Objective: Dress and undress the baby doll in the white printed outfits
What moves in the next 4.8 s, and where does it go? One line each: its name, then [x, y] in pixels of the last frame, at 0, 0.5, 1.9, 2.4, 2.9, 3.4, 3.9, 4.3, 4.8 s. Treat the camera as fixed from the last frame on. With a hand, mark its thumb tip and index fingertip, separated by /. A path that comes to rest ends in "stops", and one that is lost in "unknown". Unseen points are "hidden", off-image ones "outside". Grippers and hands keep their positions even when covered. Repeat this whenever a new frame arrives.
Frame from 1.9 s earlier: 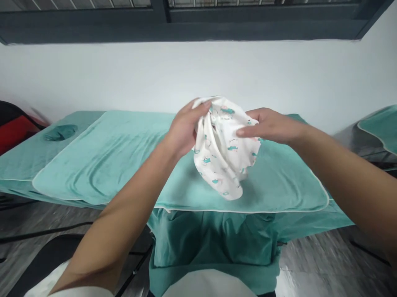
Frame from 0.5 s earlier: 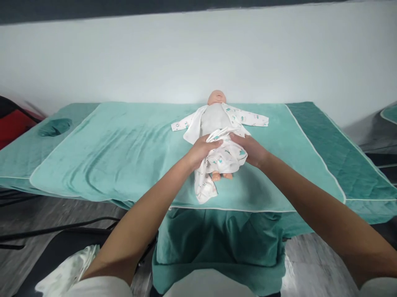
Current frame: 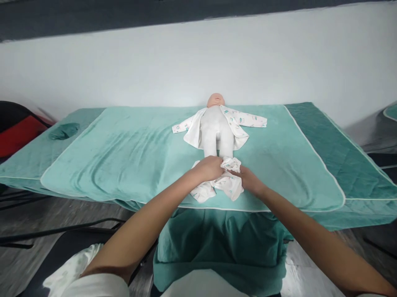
white printed baby pants: [222, 181] [222, 181] [213, 154] [215, 154] [214, 157] [215, 154] stops
left hand: [224, 169]/[223, 172] [232, 170]/[231, 169] [209, 135]/[207, 136] [216, 148]/[214, 142] [207, 137]/[203, 140] [215, 145]/[212, 141] [208, 138]/[206, 140] [211, 141]/[207, 140] [210, 142]/[204, 146]
right hand: [225, 170]/[223, 167] [230, 170]/[226, 174] [218, 135]/[220, 134] [213, 130]/[220, 134] [209, 148]/[208, 143] [212, 132]/[217, 133] [209, 143]/[209, 144] [209, 135]/[213, 137] [211, 144]/[211, 144]

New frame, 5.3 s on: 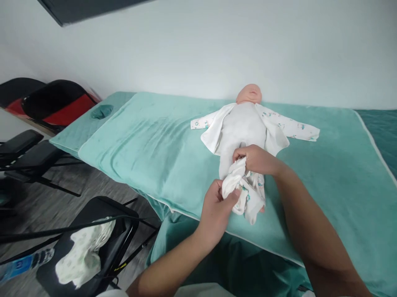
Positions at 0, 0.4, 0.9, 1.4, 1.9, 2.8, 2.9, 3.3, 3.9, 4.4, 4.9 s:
white printed baby pants: [244, 190] [243, 196] [240, 197] [242, 196] [241, 193] [230, 181] [231, 181] [233, 183] [229, 175] [233, 169] [238, 166]
left hand: [241, 187]/[232, 193] [230, 203]/[227, 205] [219, 196]/[220, 202] [221, 195]/[219, 202] [217, 185]/[216, 187] [217, 140]/[217, 147] [217, 139]/[217, 145] [213, 172]/[210, 183] [212, 159]/[210, 163] [214, 147]/[212, 148] [230, 151]/[230, 146]

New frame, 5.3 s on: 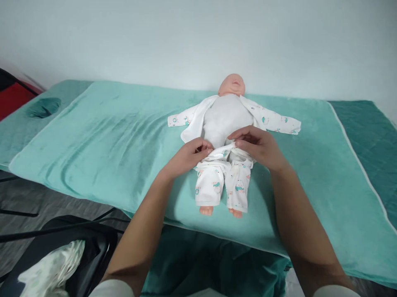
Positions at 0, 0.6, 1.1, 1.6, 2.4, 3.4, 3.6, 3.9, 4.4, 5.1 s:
white printed baby pants: [225, 173] [226, 176] [225, 161] [224, 160] [224, 159] [224, 157] [224, 159] [223, 157] [227, 153] [227, 157]
white printed baby shirt: [257, 116] [257, 116] [257, 116] [257, 116] [262, 126] [259, 105] stops
left hand: [213, 150]/[211, 153] [217, 158]/[214, 161] [207, 124]/[204, 126] [205, 119]/[207, 126] [206, 127]/[205, 128] [205, 125]/[205, 125] [209, 126]/[210, 123] [212, 119]/[212, 122] [213, 110]/[210, 115] [209, 129]/[208, 125]
right hand: [233, 143]/[232, 140] [232, 148]/[232, 143] [248, 131]/[251, 130] [260, 123]/[264, 120] [276, 141]/[283, 137] [243, 124]/[249, 122] [236, 132]/[241, 127] [236, 124]/[244, 128] [240, 107]/[247, 112] [250, 137]/[252, 133]

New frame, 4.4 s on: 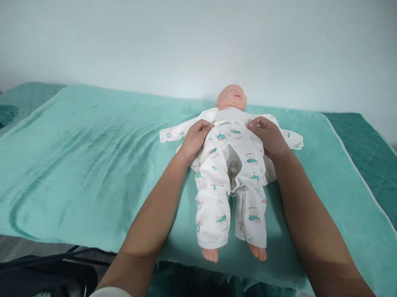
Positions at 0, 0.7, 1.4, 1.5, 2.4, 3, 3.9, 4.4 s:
left hand: [214, 126]/[211, 131] [210, 148]/[209, 142] [213, 152]/[214, 146] [214, 149]/[214, 145] [221, 144]/[220, 141] [223, 144]/[221, 141] [221, 143]/[220, 142] [209, 135]/[208, 133]
right hand: [246, 124]/[252, 128] [257, 156]/[257, 151] [251, 151]/[258, 147] [251, 148]/[259, 146] [251, 154]/[253, 144] [252, 147]/[251, 141] [254, 140]/[254, 140] [261, 136]/[261, 131]

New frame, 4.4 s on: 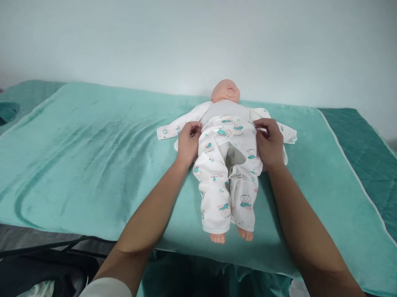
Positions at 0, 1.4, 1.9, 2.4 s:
white printed baby pants: [228, 167] [226, 162] [227, 158] [226, 158]
left hand: [204, 129]/[203, 127] [213, 114]/[210, 115] [209, 111]/[214, 106] [205, 127]/[210, 114]
right hand: [254, 130]/[254, 125] [236, 113]/[238, 118] [241, 110]/[239, 110] [247, 137]/[243, 128]

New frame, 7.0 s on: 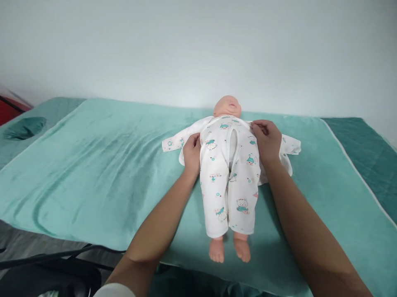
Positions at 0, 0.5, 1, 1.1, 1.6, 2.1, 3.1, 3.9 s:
white printed baby pants: [230, 169] [231, 171] [230, 170] [230, 171] [225, 172] [225, 174] [228, 181] [228, 181]
left hand: [202, 138]/[205, 135] [202, 135]/[204, 134] [201, 135]/[205, 133] [200, 137]/[204, 134] [200, 144]/[203, 142] [198, 158]/[200, 164] [199, 160]/[205, 160] [198, 158]/[203, 162]
right hand: [254, 127]/[253, 124] [236, 119]/[240, 125] [238, 120]/[239, 119] [239, 121]/[237, 119] [239, 149]/[238, 136] [233, 231]/[226, 220] [215, 264]/[213, 270] [250, 271]/[251, 275]

